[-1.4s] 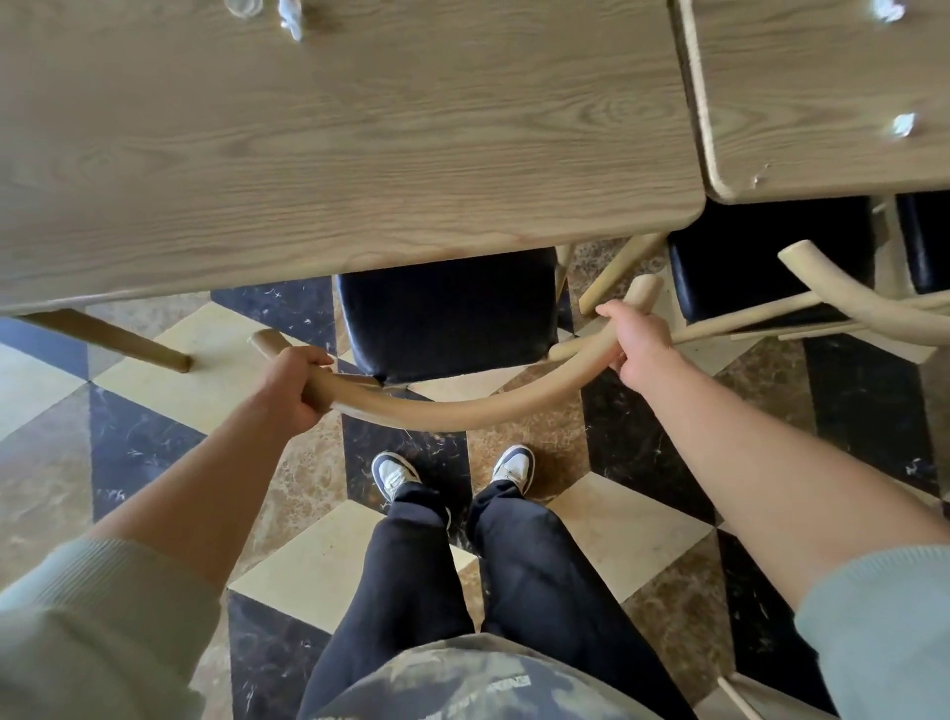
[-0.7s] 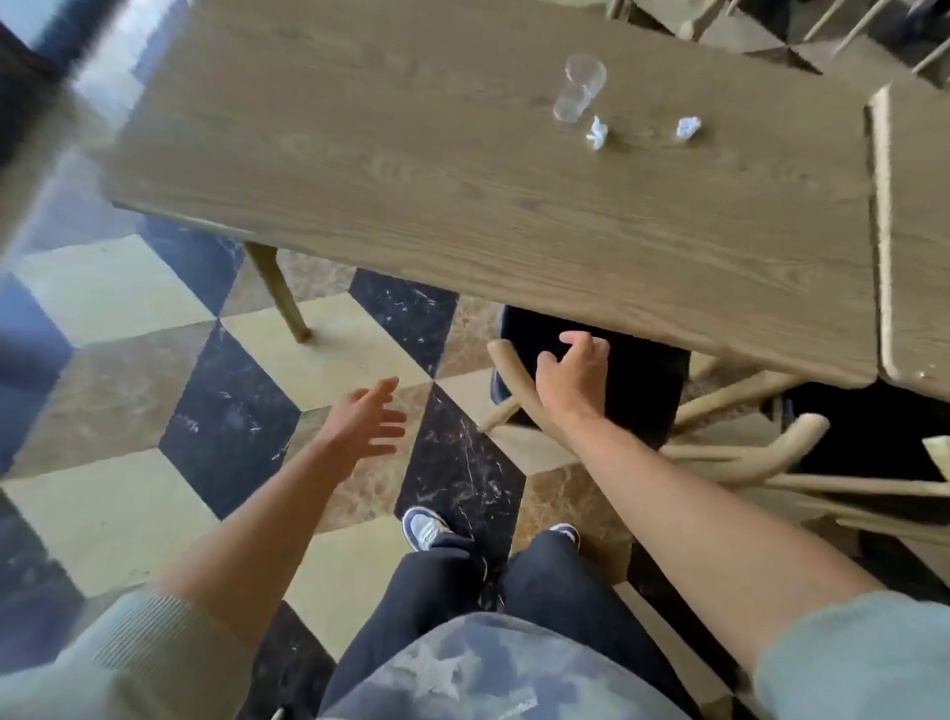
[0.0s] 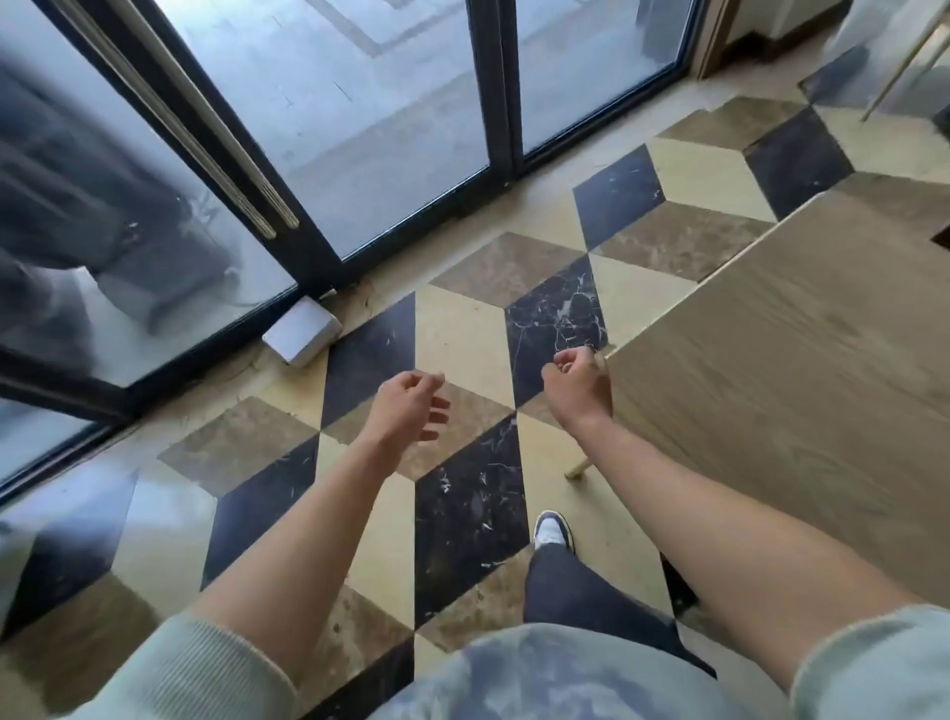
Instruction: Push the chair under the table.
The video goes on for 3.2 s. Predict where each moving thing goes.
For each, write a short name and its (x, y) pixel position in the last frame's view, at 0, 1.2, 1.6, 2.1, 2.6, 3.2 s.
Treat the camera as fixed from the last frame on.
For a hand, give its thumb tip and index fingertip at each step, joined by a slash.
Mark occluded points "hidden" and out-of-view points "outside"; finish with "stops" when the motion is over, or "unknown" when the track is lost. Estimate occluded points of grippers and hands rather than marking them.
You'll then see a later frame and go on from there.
left hand: (442, 372)/(444, 386) outside outside outside outside outside
right hand: (551, 367)/(556, 363) (826, 70)/(805, 90) outside outside outside outside

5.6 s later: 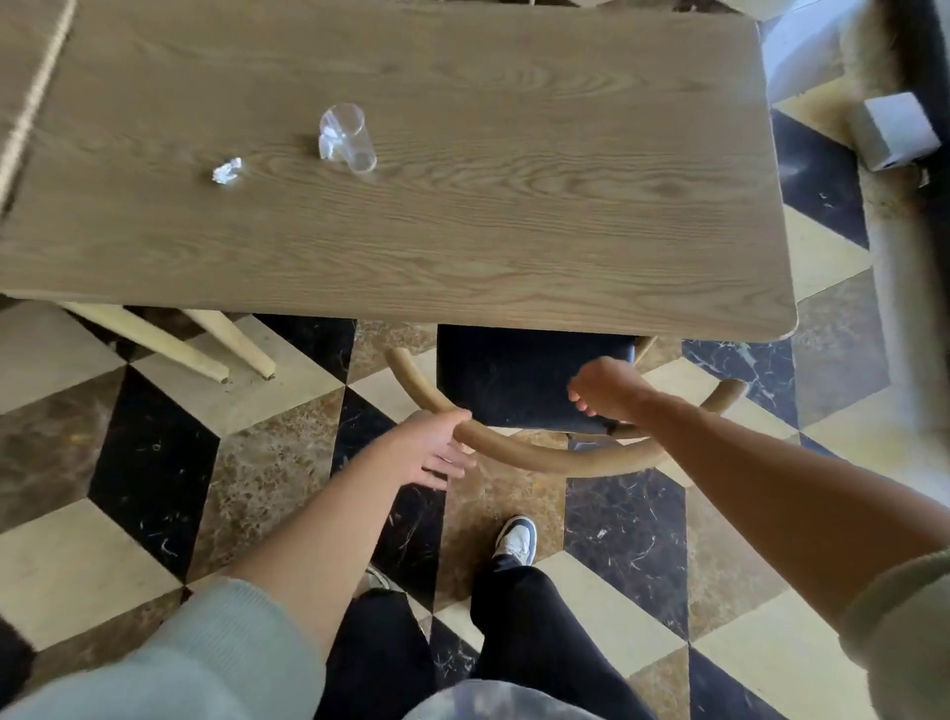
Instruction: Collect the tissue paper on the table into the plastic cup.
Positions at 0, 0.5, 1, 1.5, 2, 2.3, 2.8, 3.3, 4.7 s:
clear plastic cup: (350, 138) (350, 138) (350, 138) (346, 141) (352, 149) (317, 140) (113, 149) outside outside
crumpled white tissue: (227, 172) (227, 172) (227, 172) (260, 164) hidden hidden hidden hidden hidden
crumpled white tissue: (330, 144) (330, 144) (330, 144) (330, 144) (353, 164) (278, 113) hidden hidden hidden
left hand: (473, 414)/(469, 448) (171, 277)/(182, 281) (150, 205)/(154, 201) (248, 166)/(251, 162) (336, 153)/(351, 155) (275, 112)/(278, 104) (77, 125)/(88, 135) outside outside
right hand: (589, 395)/(580, 396) (347, 247)/(346, 248) (311, 147)/(332, 81) (329, 150)/(351, 111) (343, 168)/(360, 108) (311, 159)/(332, 109) (115, 164)/(98, 130) outside outside

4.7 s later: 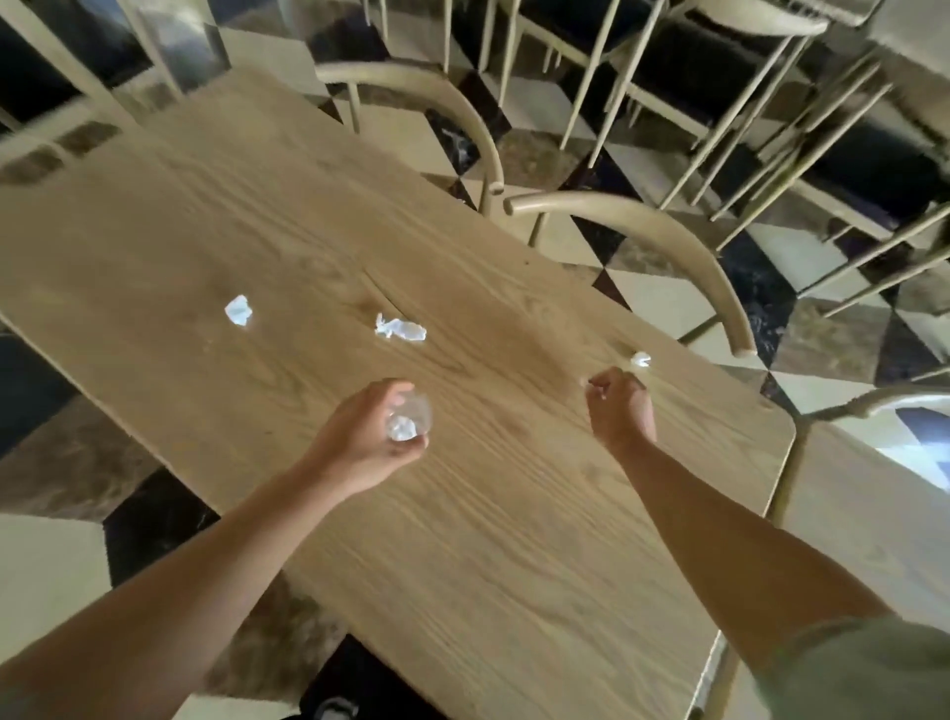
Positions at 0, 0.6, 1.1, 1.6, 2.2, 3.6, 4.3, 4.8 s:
clear plastic cup: (407, 417) (334, 335) (191, 312) (148, 324) (156, 313) outside outside outside
long crumpled white tissue: (401, 328) (396, 326) (279, 324) hidden hidden hidden hidden hidden
crumpled white tissue: (237, 310) (237, 310) (237, 310) (237, 310) (210, 318) hidden hidden hidden
left hand: (426, 443)/(409, 387) (343, 357)/(344, 311) (190, 330)/(208, 291) (156, 343)/(163, 310) (162, 325)/(173, 296) outside outside outside
right hand: (594, 391)/(591, 392) (411, 342)/(409, 342) (269, 303)/(269, 302) (159, 315)/(144, 326) (154, 311)/(179, 305) outside outside outside

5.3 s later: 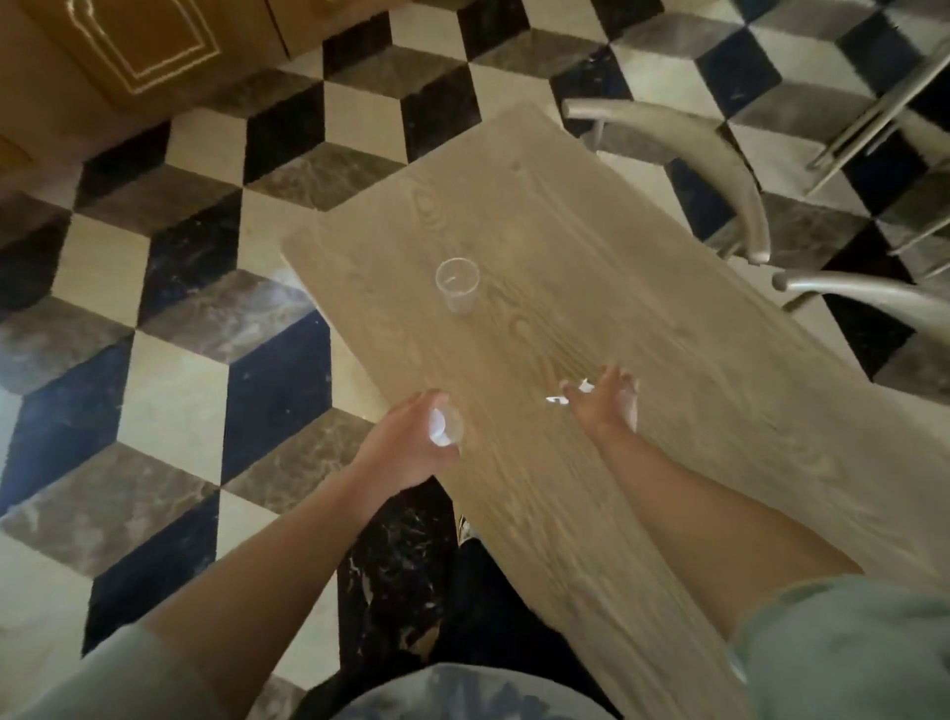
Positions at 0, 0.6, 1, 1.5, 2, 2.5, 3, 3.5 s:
clear plastic cup: (444, 425) (400, 337) (339, 287) (321, 270) (302, 267) (247, 279) (136, 276) (144, 172)
twisted white tissue: (572, 393) (401, 344) hidden hidden hidden hidden hidden hidden
clear plastic cup: (457, 284) (457, 284) (457, 284) (346, 249) (314, 251) (253, 274) (140, 270) (151, 167)
left hand: (460, 445)/(445, 393) (418, 356)/(406, 319) (351, 299)/(345, 267) (335, 278)/(333, 250) (315, 278)/(314, 248) (260, 294)/(266, 241) (159, 291)/(140, 227) (168, 202)/(151, 134)
right hand: (565, 388)/(593, 380) (389, 316)/(394, 317) (353, 247)/(361, 253) (333, 220)/(358, 215) (303, 222)/(322, 235) (232, 291)/(226, 293) (113, 295)/(125, 296) (142, 180)/(137, 177)

